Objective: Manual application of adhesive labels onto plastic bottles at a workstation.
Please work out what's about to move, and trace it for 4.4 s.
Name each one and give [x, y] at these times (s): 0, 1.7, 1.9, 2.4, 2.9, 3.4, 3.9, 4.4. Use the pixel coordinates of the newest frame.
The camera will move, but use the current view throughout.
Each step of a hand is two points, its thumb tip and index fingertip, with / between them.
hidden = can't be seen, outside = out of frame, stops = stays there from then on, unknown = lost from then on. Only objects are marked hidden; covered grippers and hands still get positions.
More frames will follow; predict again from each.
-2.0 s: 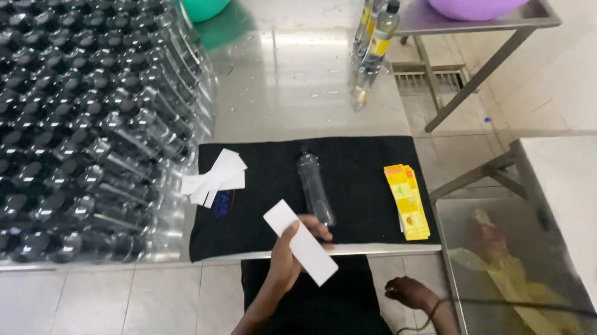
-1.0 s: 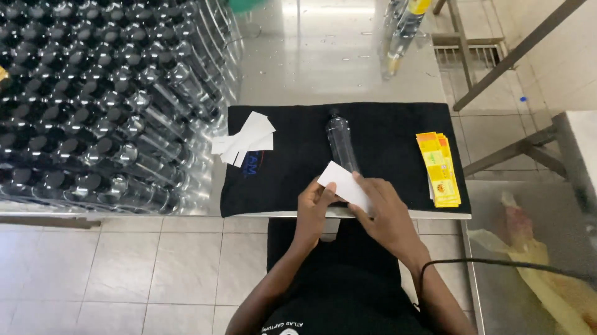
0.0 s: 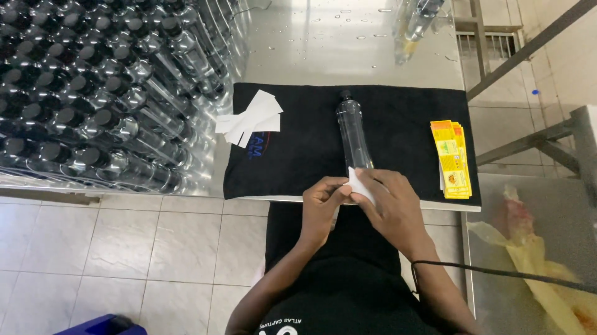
yellow adhesive label: [361, 187] [333, 199] [331, 187] [350, 160] [334, 164] [369, 125] [349, 152] [364, 144]
white label backing strip: [361, 187] [325, 201] [331, 194] [348, 179] [334, 183] [227, 117] [236, 117] [236, 117]
left hand: [346, 186]/[349, 180] [311, 170]/[310, 169] [322, 163]/[322, 161] [316, 194]/[321, 173] [323, 157]/[339, 152] [193, 109]/[184, 105] [329, 147]/[332, 139] [348, 148]/[343, 142]
right hand: [351, 196]/[355, 174] [377, 271]/[379, 275] [389, 176]/[380, 165] [374, 154]/[371, 153] [337, 168]/[336, 162] [409, 129]/[410, 124] [375, 175]/[369, 177] [398, 160]/[385, 149]

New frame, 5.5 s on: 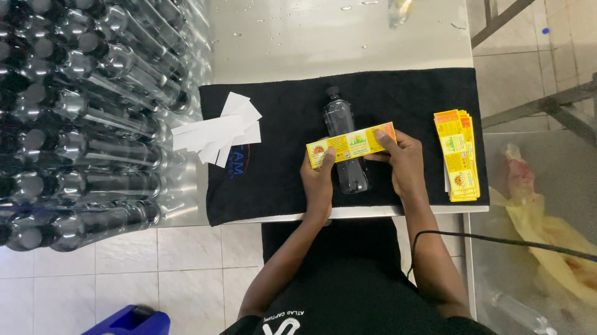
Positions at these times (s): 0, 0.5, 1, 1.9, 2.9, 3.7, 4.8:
clear plastic bottle with black cap: [344, 140] [344, 140] [345, 140] [333, 158] [314, 184] [327, 201] [322, 181]
yellow adhesive label: [352, 144] [351, 145] [348, 144] [345, 177] [339, 192] [339, 211] [333, 197]
left hand: [336, 151]/[328, 149] [335, 151]/[328, 149] [342, 146]/[329, 138] [259, 161]/[273, 134] [317, 165]/[294, 178] [317, 179]/[306, 170] [340, 210]/[338, 169]
right hand: [375, 133]/[371, 132] [374, 133]/[371, 132] [365, 139]/[367, 139] [350, 208]/[352, 171] [322, 208]/[335, 156] [344, 246]/[329, 206] [328, 225]/[334, 199]

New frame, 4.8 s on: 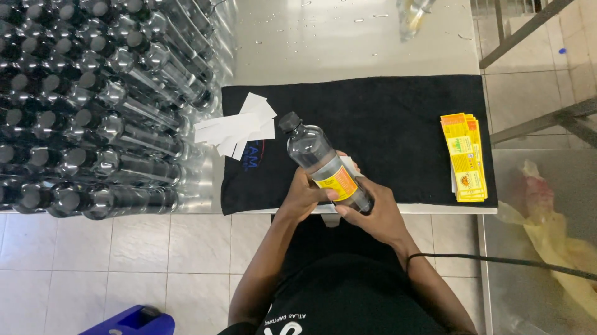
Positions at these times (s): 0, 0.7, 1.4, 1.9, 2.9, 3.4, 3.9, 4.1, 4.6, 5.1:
clear plastic bottle with black cap: [328, 169] [322, 180] [343, 158] [343, 159] outside outside [424, 3] stops
yellow adhesive label: [339, 184] [334, 194] [352, 173] [348, 169] outside outside outside outside hidden hidden
clear plastic bottle with black cap: hidden hidden hidden hidden hidden hidden hidden hidden [161, 70] [193, 76]
left hand: [344, 196]/[344, 158] [335, 217]/[344, 178] [322, 200]/[355, 148] [325, 147]/[345, 124] [291, 204]/[269, 173] [255, 211]/[243, 189] outside [184, 157]/[183, 143] [147, 47]/[119, 31] [164, 56]/[158, 50]
right hand: [333, 210]/[340, 188] [335, 223]/[338, 203] [338, 200]/[363, 175] [365, 181]/[334, 194] outside outside [438, 57]/[442, 45] [427, 144]/[431, 120] [432, 190]/[440, 164] [445, 181]/[451, 169]

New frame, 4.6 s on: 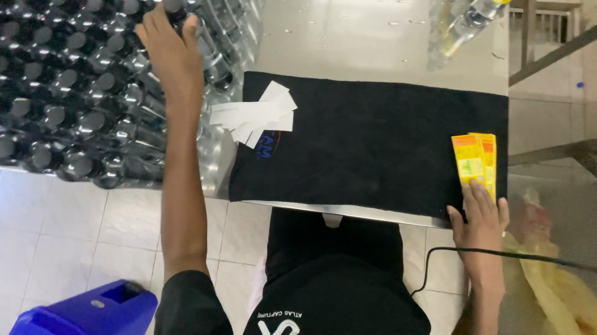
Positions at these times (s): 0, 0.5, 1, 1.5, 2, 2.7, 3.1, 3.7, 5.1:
clear plastic bottle with black cap: [479, 15] [479, 15] [479, 15] [479, 15] [479, 15] [479, 15] [479, 15] outside outside
clear plastic bottle with black cap: [201, 48] [245, 60] [357, 161] [361, 149] stops
yellow adhesive label: [469, 166] [467, 171] [475, 181] [424, 156] [383, 163] [391, 185] [381, 192] [332, 193] [328, 190]
white label backing strip: hidden hidden hidden [425, 156] [383, 163] [391, 185] [381, 192] [332, 194] [328, 192]
left hand: [192, 22]/[164, 1] [220, 36]/[212, 28] [368, 102]/[357, 110] [379, 105]/[366, 91] [354, 149]/[355, 138] [382, 174]/[372, 164] [355, 166]/[347, 154] [304, 168]/[298, 159] [303, 166]/[297, 156]
right hand: [451, 212]/[463, 187] [466, 204]/[475, 193] [493, 194]/[496, 194] [438, 173]/[445, 167] [393, 173]/[404, 161] [391, 177]/[394, 171] [428, 161]/[433, 148] outside outside

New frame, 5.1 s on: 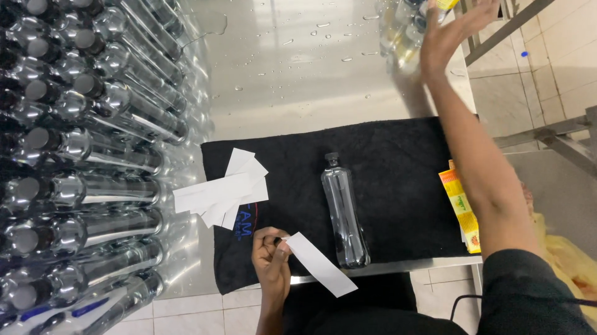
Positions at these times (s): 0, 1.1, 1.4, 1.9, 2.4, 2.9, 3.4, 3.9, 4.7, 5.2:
clear plastic bottle with black cap: [440, 9] [434, 32] stops
yellow adhesive label: [320, 265] [319, 264] [317, 264] [340, 248] [360, 276] [363, 310] [415, 259] [353, 249] [349, 289] [412, 220]
white label backing strip: [320, 265] [320, 261] [318, 260] [341, 232] [352, 249] [356, 275] [395, 258] [339, 251] [331, 266] [216, 198]
left hand: [286, 243]/[276, 232] [283, 241]/[274, 230] [282, 241]/[273, 230] [304, 239]/[293, 228] [323, 273]/[304, 252] [338, 275]/[309, 248] [284, 298]/[275, 309] [298, 321]/[314, 310] [310, 297]/[325, 273] [200, 221]/[162, 213]
right hand: [434, 1]/outside [399, 1]/outside [394, 2]/outside [345, 252]/[345, 233] [383, 268]/[379, 264] [391, 291]/[389, 266] [471, 265]/[464, 249] [392, 242]/[388, 234] [367, 300]/[358, 289] [466, 261]/[445, 234]

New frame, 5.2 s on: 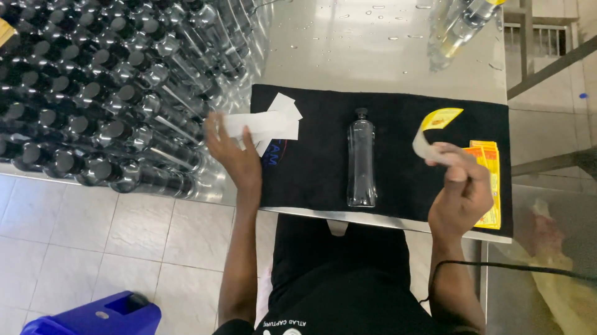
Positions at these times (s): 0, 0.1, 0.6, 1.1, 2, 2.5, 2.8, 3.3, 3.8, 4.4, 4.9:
clear plastic bottle with black cap: [361, 159] [361, 159] [361, 159] [361, 159] [361, 159] [361, 159] [361, 159] [361, 159] [361, 159] [375, 147] [381, 155]
yellow adhesive label: [422, 138] [386, 144] [365, 177] [372, 169] [366, 160] [367, 160] [367, 160] [367, 160] [365, 161] [372, 161] [381, 174]
left hand: [245, 125]/[218, 111] [292, 150]/[303, 146] [337, 168]/[341, 164] [349, 169]/[350, 166] [347, 155]/[345, 157] [348, 156]/[346, 157] [349, 156]/[347, 157] [350, 157]/[345, 158] [351, 157]/[347, 161] [358, 153]/[353, 151] [338, 157]/[343, 147]
right hand: [461, 171]/[448, 156] [417, 183]/[402, 177] [409, 195]/[410, 157] [402, 165]/[398, 169] [390, 151]/[392, 157] [391, 152]/[392, 157] [391, 153]/[392, 155] [389, 154]/[391, 156] [381, 157]/[385, 162] [364, 181]/[397, 156] [372, 194]/[407, 148]

